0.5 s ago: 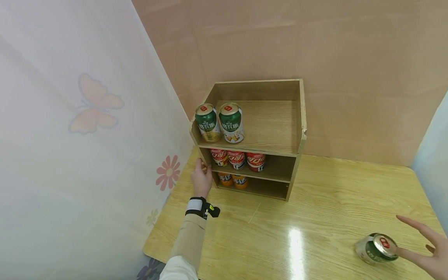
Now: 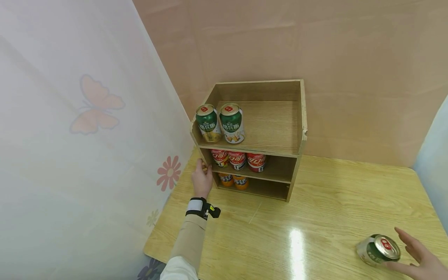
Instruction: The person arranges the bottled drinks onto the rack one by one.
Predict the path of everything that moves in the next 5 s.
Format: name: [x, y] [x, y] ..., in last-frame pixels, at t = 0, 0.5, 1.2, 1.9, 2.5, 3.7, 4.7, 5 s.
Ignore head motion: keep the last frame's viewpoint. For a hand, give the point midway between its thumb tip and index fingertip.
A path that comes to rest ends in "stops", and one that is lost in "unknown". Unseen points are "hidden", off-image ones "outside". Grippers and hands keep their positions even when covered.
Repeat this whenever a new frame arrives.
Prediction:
green and white drink can: [378, 250] [378, 250] [377, 250] [371, 232] [359, 185] [315, 120] [266, 130] [264, 130]

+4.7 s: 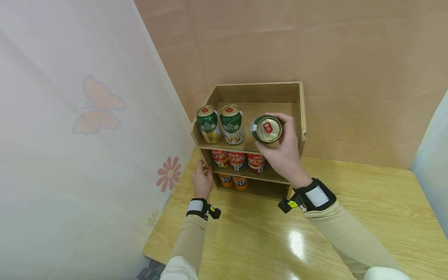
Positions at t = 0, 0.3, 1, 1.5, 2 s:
green and white drink can: [266, 130] [264, 130] [260, 127] [257, 125] [255, 125]
right hand: [268, 130] [264, 130] [262, 127] [259, 123] [258, 122]

